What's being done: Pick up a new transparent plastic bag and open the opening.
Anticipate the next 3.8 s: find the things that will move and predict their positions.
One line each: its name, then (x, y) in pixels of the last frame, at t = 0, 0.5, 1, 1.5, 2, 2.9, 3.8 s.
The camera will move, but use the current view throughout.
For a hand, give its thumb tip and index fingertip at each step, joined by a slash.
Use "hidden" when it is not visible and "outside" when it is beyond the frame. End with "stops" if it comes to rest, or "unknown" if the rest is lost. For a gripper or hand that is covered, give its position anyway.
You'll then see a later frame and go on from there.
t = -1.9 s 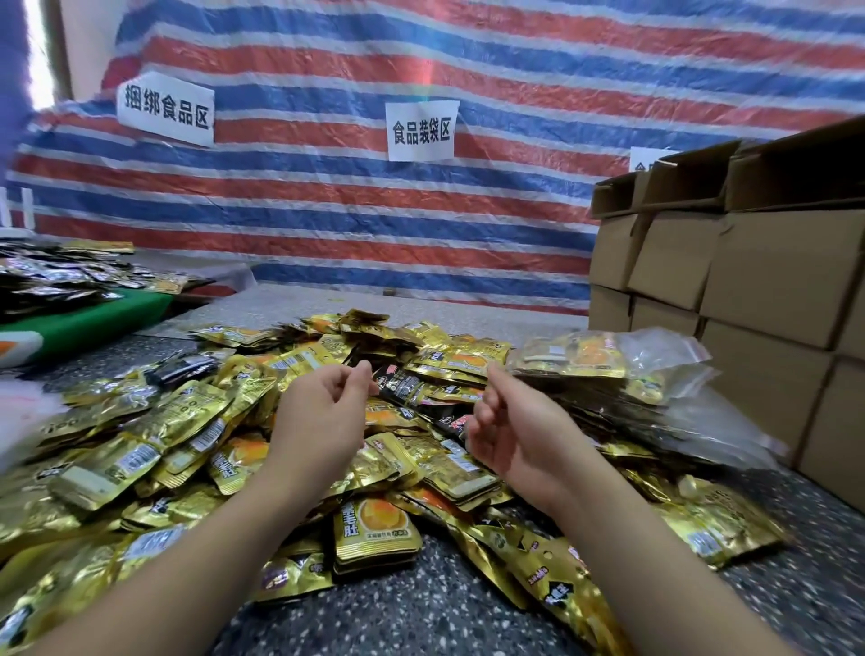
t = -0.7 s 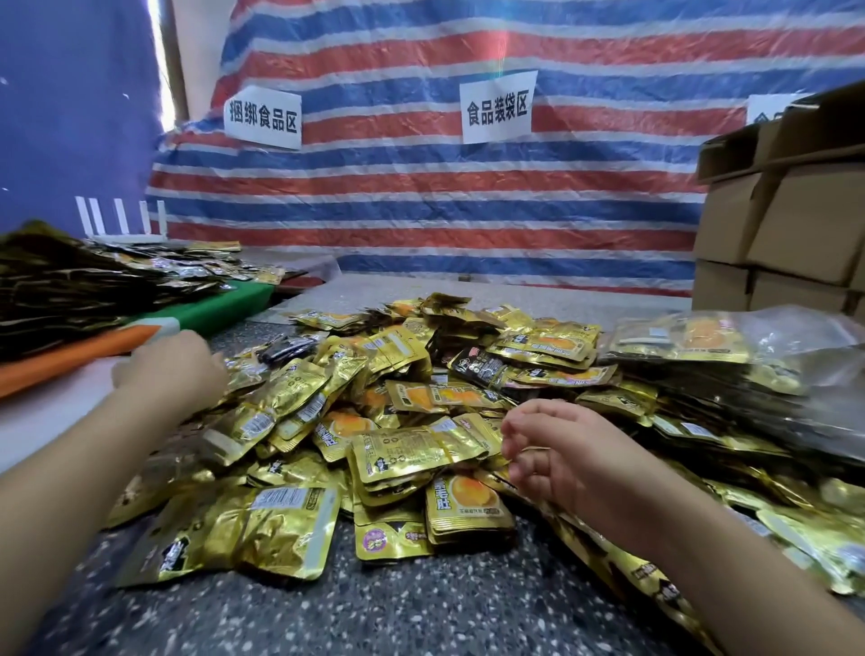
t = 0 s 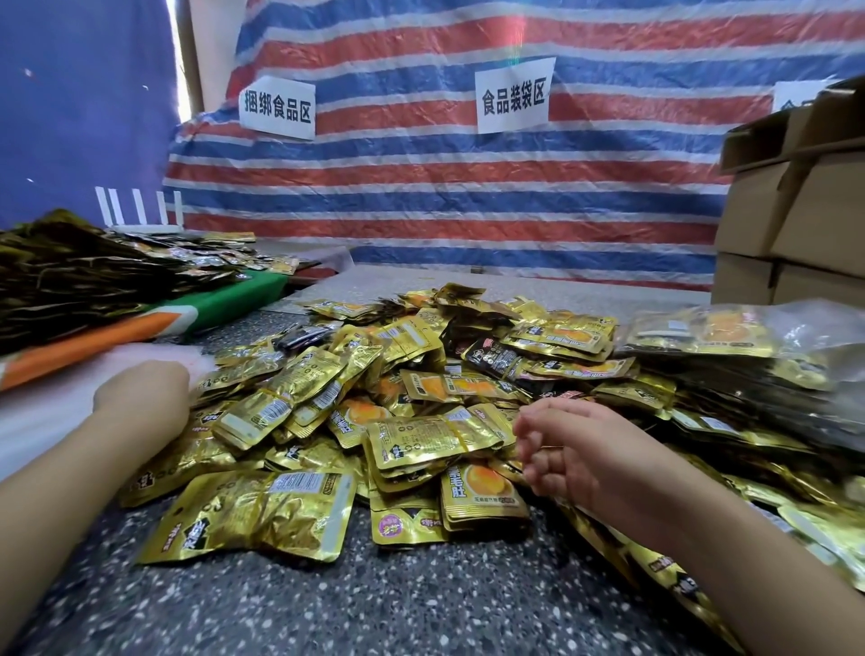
clear zip bag: hidden hidden (191, 346) (443, 346) (462, 454) (744, 258) (638, 375)
left hand: (168, 396)/(167, 405) (173, 381)/(161, 388) (179, 349)/(167, 351) (442, 293)/(446, 269) (601, 413)/(596, 414) (595, 411)/(588, 384) (566, 416)/(553, 426)
right hand: (507, 414)/(509, 435) (512, 412)/(512, 433) (512, 409)/(512, 433) (528, 401)/(529, 420) (640, 322)/(611, 399) (675, 313)/(668, 318) (561, 395)/(550, 423)

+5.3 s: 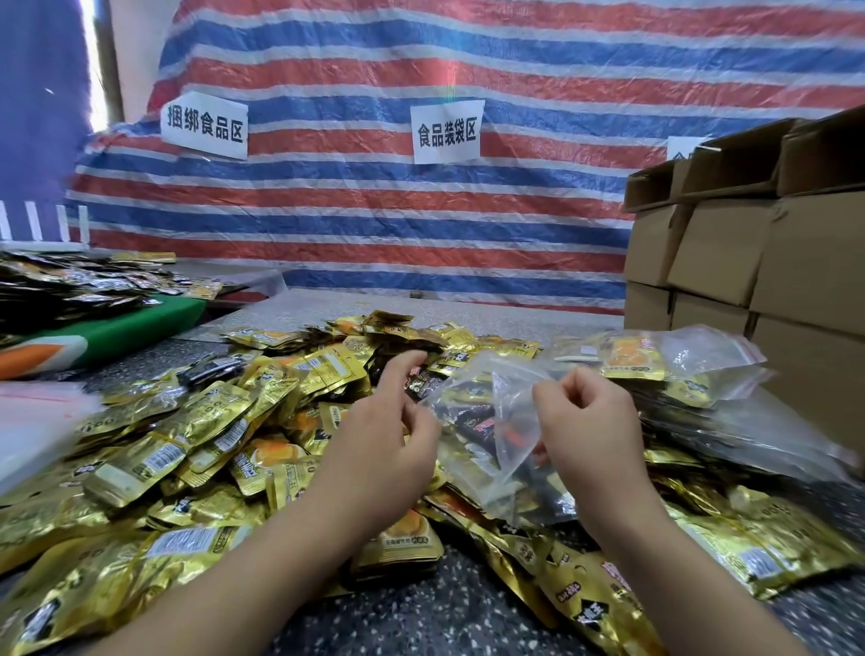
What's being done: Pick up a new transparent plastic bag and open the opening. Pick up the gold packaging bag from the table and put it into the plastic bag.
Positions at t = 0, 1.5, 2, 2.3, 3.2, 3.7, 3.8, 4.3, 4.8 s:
clear zip bag: (500, 433) (494, 562) (499, 560) (504, 564) (511, 562) (515, 572) (519, 573) (509, 582) (524, 592)
gold packet bundle with pink lettering: hidden hidden (549, 385) (562, 402) (581, 364) (547, 364) (537, 374) (511, 395) (522, 443)
left hand: (429, 404)/(440, 358) (415, 400)/(375, 453) (419, 402)/(377, 454) (421, 405)/(382, 459) (434, 416)/(400, 460) (436, 418)/(414, 455) (435, 414)/(414, 453) (451, 414)/(431, 433) (450, 429)/(443, 439)
right hand: (542, 393)/(562, 420) (511, 432)/(539, 396) (562, 371)/(550, 375) (530, 393)/(549, 371) (561, 365)/(561, 362) (554, 365)/(541, 346) (543, 377)/(536, 348) (507, 406)/(493, 363) (511, 438)/(489, 410)

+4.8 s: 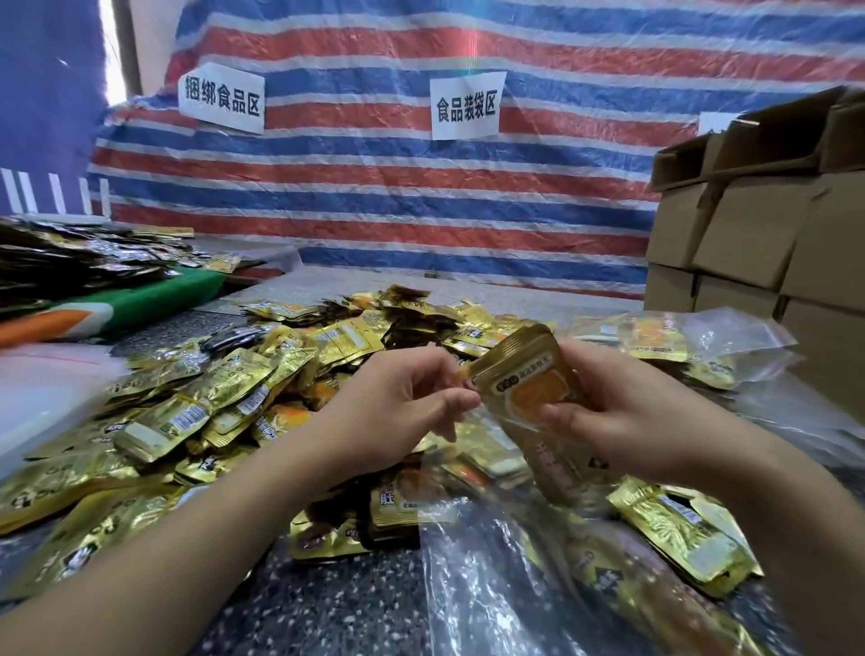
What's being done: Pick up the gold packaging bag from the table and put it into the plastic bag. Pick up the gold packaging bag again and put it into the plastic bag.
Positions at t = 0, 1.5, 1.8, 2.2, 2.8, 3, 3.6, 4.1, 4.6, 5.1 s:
clear zip bag: (541, 555) (478, 515) (477, 500) (460, 498) (463, 510) (461, 511) (459, 517) (459, 522) (459, 523) (453, 519)
gold packet bundle with pink lettering: (543, 413) (501, 479) (484, 504) (450, 528) (449, 550) (449, 551) (446, 558) (445, 562) stops
gold packet bundle with black logo: hidden hidden hidden hidden (600, 399) (574, 360) (625, 325) (573, 329) (568, 335) (530, 383)
left hand: (471, 397)/(464, 406) (479, 376)/(494, 410) (452, 346)/(471, 375) (431, 336)/(450, 364) (425, 338)/(448, 372) (424, 337)/(447, 371) (456, 364)/(470, 393) (464, 375)/(473, 388) (464, 370)/(472, 393) (450, 347)/(478, 379)
right hand: (532, 408)/(511, 379) (527, 364)/(527, 374) (612, 293)/(594, 318) (619, 402)/(609, 404) (611, 392)/(606, 378) (574, 362)/(576, 372) (630, 318)/(627, 312) (586, 326)/(561, 306) (569, 340)/(559, 309) (527, 396)/(518, 347)

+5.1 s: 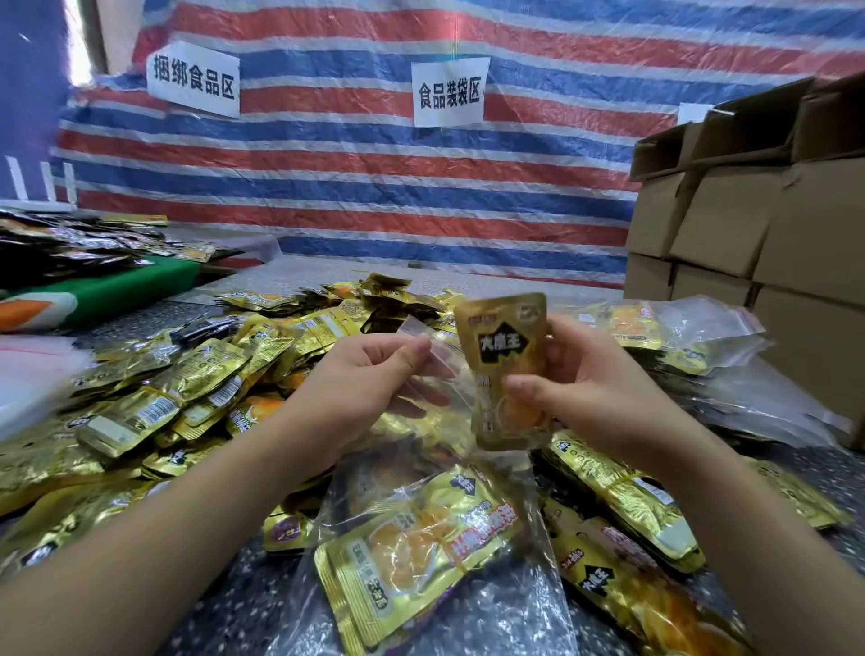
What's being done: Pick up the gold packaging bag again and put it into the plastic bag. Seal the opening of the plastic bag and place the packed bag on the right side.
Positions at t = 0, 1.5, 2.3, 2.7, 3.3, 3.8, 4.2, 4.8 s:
clear zip bag: (430, 507) (428, 483) (471, 477) (476, 493) (478, 493) (479, 502) (472, 505) (475, 510)
gold packet bundle with pink lettering: (418, 552) (403, 553) (480, 570) (487, 581) (488, 586) (490, 584) (486, 584) (491, 592)
gold packet bundle with black logo: (507, 371) (435, 440) (470, 466) (476, 482) (480, 482) (479, 482) (473, 483) (475, 488)
left hand: (426, 335)/(455, 367) (380, 303)/(421, 339) (404, 320)/(438, 347) (386, 322)/(409, 348) (382, 323)/(406, 346) (396, 325)/(414, 344) (393, 328)/(403, 351) (397, 334)/(406, 354)
right hand: (504, 383)/(495, 335) (501, 334)/(499, 348) (515, 349)/(501, 345) (528, 351)/(515, 356) (544, 336)/(537, 335) (407, 326)/(418, 340) (401, 337)/(408, 349) (408, 339)/(410, 354)

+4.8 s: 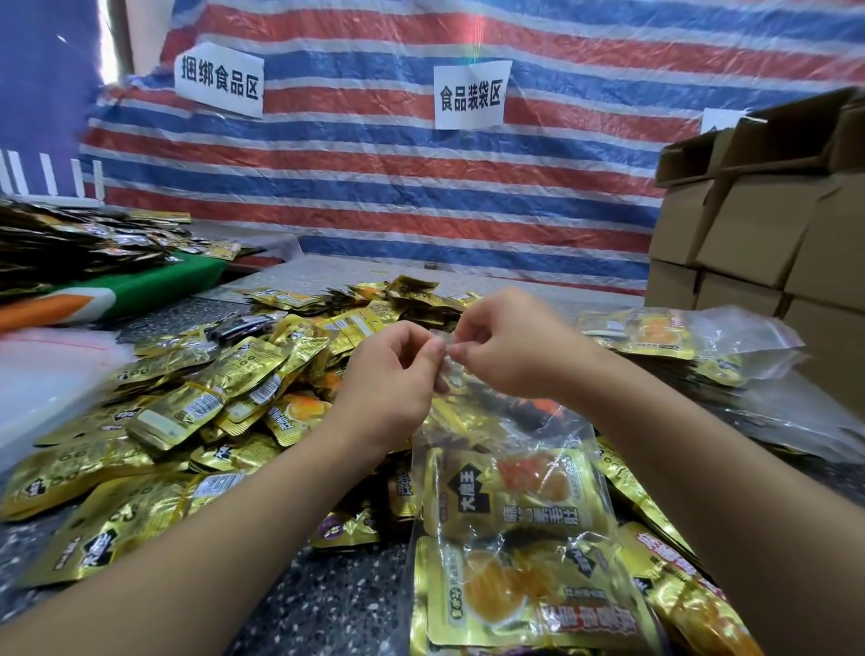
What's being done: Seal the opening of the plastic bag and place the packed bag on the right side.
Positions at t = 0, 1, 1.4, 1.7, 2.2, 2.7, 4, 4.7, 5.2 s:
clear zip bag: (514, 514) (509, 509) (507, 505) (509, 498) (506, 492) (521, 479) (676, 311) (672, 325) (672, 325)
gold packet bundle with pink lettering: (531, 595) (527, 592) (520, 593) (518, 591) (513, 586) (515, 573) hidden (635, 325) (635, 325)
gold packet bundle with black logo: (514, 492) (508, 489) (504, 490) (502, 489) (496, 482) (491, 474) hidden (668, 339) (668, 339)
left hand: (436, 338)/(444, 357) (437, 329)/(449, 355) (428, 320)/(439, 352) (431, 320)/(441, 352) (417, 310)/(433, 339) (394, 292)/(413, 320) (421, 322)/(438, 338) (433, 327)/(451, 368) (319, 290)/(318, 296)
right hand: (447, 342)/(450, 357) (437, 341)/(456, 360) (486, 346)/(502, 361) (549, 360)/(572, 382) (576, 361)/(580, 378) (523, 473)/(496, 447) (636, 308)/(608, 320) (556, 340)/(563, 369) (515, 370)/(522, 437)

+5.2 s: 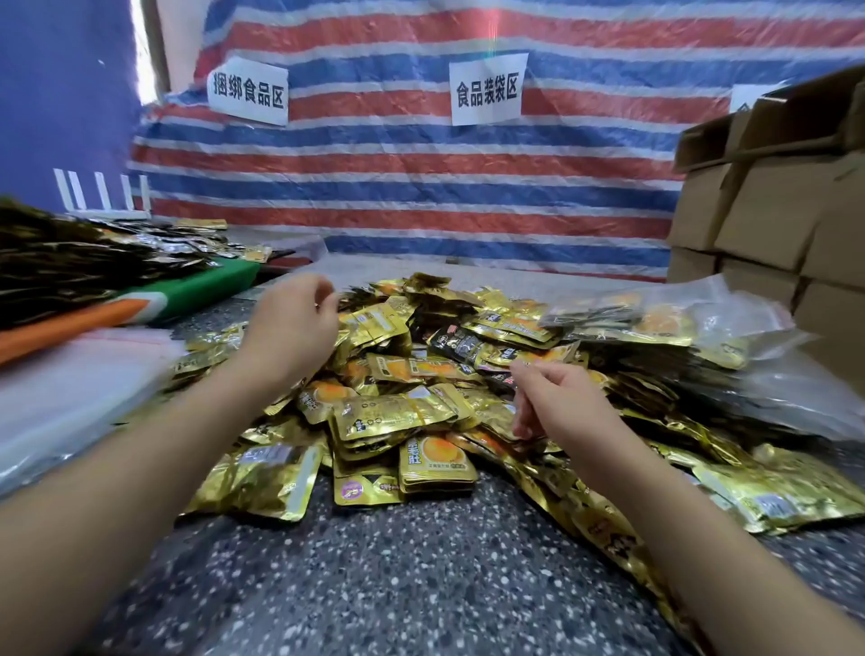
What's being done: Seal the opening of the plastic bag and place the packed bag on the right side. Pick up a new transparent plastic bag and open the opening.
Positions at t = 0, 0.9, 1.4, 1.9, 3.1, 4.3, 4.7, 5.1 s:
clear zip bag: hidden (117, 362) (295, 265) (428, 378) (603, 393) (597, 380) (564, 401) (592, 406)
left hand: (335, 290)/(335, 295) (144, 379)/(113, 392) (277, 274)/(277, 244) (494, 354)/(525, 348) (508, 375)/(497, 395) (496, 391)/(511, 396) (482, 372)/(516, 318) (515, 413)/(501, 422)
right hand: (511, 357)/(515, 416) (503, 364)/(509, 418) (508, 361)/(510, 412) (543, 344)/(520, 397) (497, 375)/(495, 383) (496, 371)/(506, 393) (545, 358)/(543, 386) (567, 359)/(553, 382)

